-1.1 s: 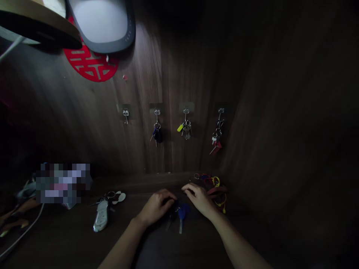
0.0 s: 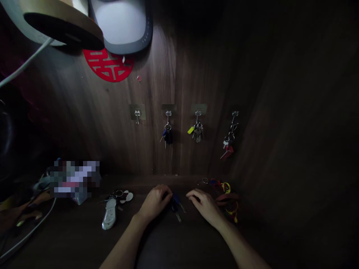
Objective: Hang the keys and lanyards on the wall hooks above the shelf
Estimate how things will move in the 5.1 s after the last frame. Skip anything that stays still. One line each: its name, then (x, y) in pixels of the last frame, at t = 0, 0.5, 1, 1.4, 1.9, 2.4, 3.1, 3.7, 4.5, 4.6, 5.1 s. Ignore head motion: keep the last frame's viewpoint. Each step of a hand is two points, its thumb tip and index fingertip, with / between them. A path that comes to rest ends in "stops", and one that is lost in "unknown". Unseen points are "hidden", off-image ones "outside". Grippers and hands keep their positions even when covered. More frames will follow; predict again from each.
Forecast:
key bunch with blue fobs and long blue-headed key: (177, 205) (180, 202) (187, 214) (187, 215) (179, 208) (184, 211) (184, 211) (183, 210) (181, 207) stops
black and dark blue key bunch: (168, 135) (168, 135) (168, 135) (168, 135) (168, 135) (163, 132) (162, 127) (153, 121) (135, 130) (134, 131) (140, 134)
left hand: (171, 195)/(174, 197) (174, 198)/(177, 199) (182, 203)/(184, 205) (183, 203)/(184, 205) (171, 143)/(163, 134) (166, 137)/(165, 129) (165, 130)/(165, 126) (154, 122)/(159, 119) (138, 133)/(136, 125) (139, 135)/(136, 127) (146, 150)/(141, 141)
right hand: (191, 196)/(186, 199) (190, 198)/(184, 200) (187, 201)/(183, 203) (186, 204)/(184, 206) (185, 204)/(182, 206) (187, 202)/(185, 208) (188, 203)/(185, 208) (188, 203)/(185, 208) stops

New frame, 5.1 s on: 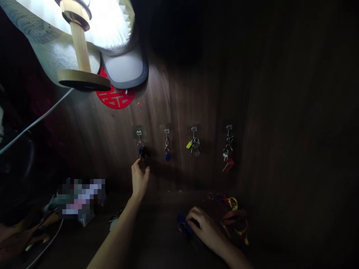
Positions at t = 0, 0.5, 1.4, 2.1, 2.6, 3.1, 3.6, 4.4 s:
key bunch with blue fobs and long blue-headed key: (185, 226) (188, 230) (150, 226) (153, 228) stops
bright blue fob on key ring: hidden hidden hidden (209, 201) (184, 217) (189, 224) (187, 218) (148, 225)
left hand: (147, 167)/(142, 158) (175, 232)/(183, 214) (145, 225)/(145, 230) (144, 227)/(148, 224) (142, 227)/(147, 224) (142, 228)/(147, 224) (142, 228)/(147, 224) (138, 220)/(141, 221)
right hand: (189, 219)/(186, 225) (189, 218)/(187, 224) (188, 217)/(185, 222) (207, 203)/(210, 188) (184, 212)/(180, 209) (187, 214)/(189, 220) (183, 208)/(183, 214) (145, 214)/(144, 219)

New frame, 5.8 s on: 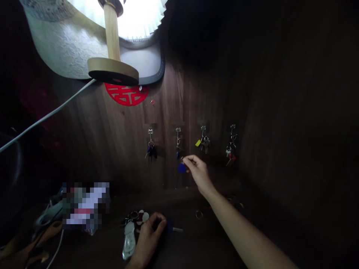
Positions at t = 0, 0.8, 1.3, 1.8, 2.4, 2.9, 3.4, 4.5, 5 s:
key bunch with blue fobs and long blue-headed key: (171, 227) (171, 227) (171, 227) (171, 227) (171, 227) (165, 227) (153, 215) stops
bright blue fob on key ring: (182, 167) (179, 149) stops
multicolored braided lanyard with key ring: hidden hidden hidden hidden (211, 208) (195, 217) hidden (184, 218) (182, 217)
left hand: (165, 219)/(165, 224) (166, 217)/(165, 223) (166, 217)/(165, 223) (167, 219)/(166, 223) (169, 224)/(169, 226) (167, 227)/(170, 219) (174, 231)/(175, 232) (162, 215)/(163, 212) (174, 225)/(175, 220)
right hand: (184, 159)/(184, 162) (180, 141)/(180, 143) (184, 157)/(184, 159) (198, 186)/(198, 190) (214, 204)/(206, 201) (194, 216)/(193, 219) (183, 231)/(180, 227) (184, 223)/(179, 216) (186, 210)/(182, 213)

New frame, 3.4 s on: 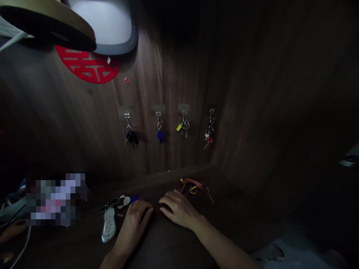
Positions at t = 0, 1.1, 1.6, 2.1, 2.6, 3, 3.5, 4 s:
multicolored braided lanyard with key ring: hidden (162, 197) (160, 196) (159, 198) (165, 189) (179, 171) (197, 155) (169, 182)
left hand: (152, 210)/(154, 210) (140, 197)/(142, 194) (152, 204)/(154, 200) (145, 197)/(149, 206) (152, 205)/(155, 204) (153, 205)/(155, 203) (152, 202)/(152, 202) (150, 205)/(151, 192)
right hand: (162, 208)/(159, 205) (163, 201)/(159, 196) (164, 190)/(161, 193) (160, 203)/(160, 198) (168, 189)/(168, 191) (183, 170)/(182, 173) (200, 154)/(198, 157) (170, 183)/(169, 184)

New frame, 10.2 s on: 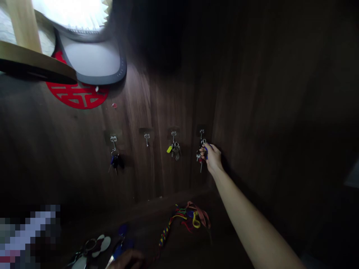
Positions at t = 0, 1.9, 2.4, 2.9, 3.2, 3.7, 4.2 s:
multicolored braided lanyard with key ring: (166, 233) (166, 233) (166, 233) (166, 233) (166, 233) (166, 233) (157, 245)
right hand: (204, 142)/(204, 146) (205, 141)/(204, 145) (207, 146)/(206, 154) (202, 163)/(202, 170) (193, 177)/(193, 184) (185, 200)/(185, 205) (196, 207)/(193, 206)

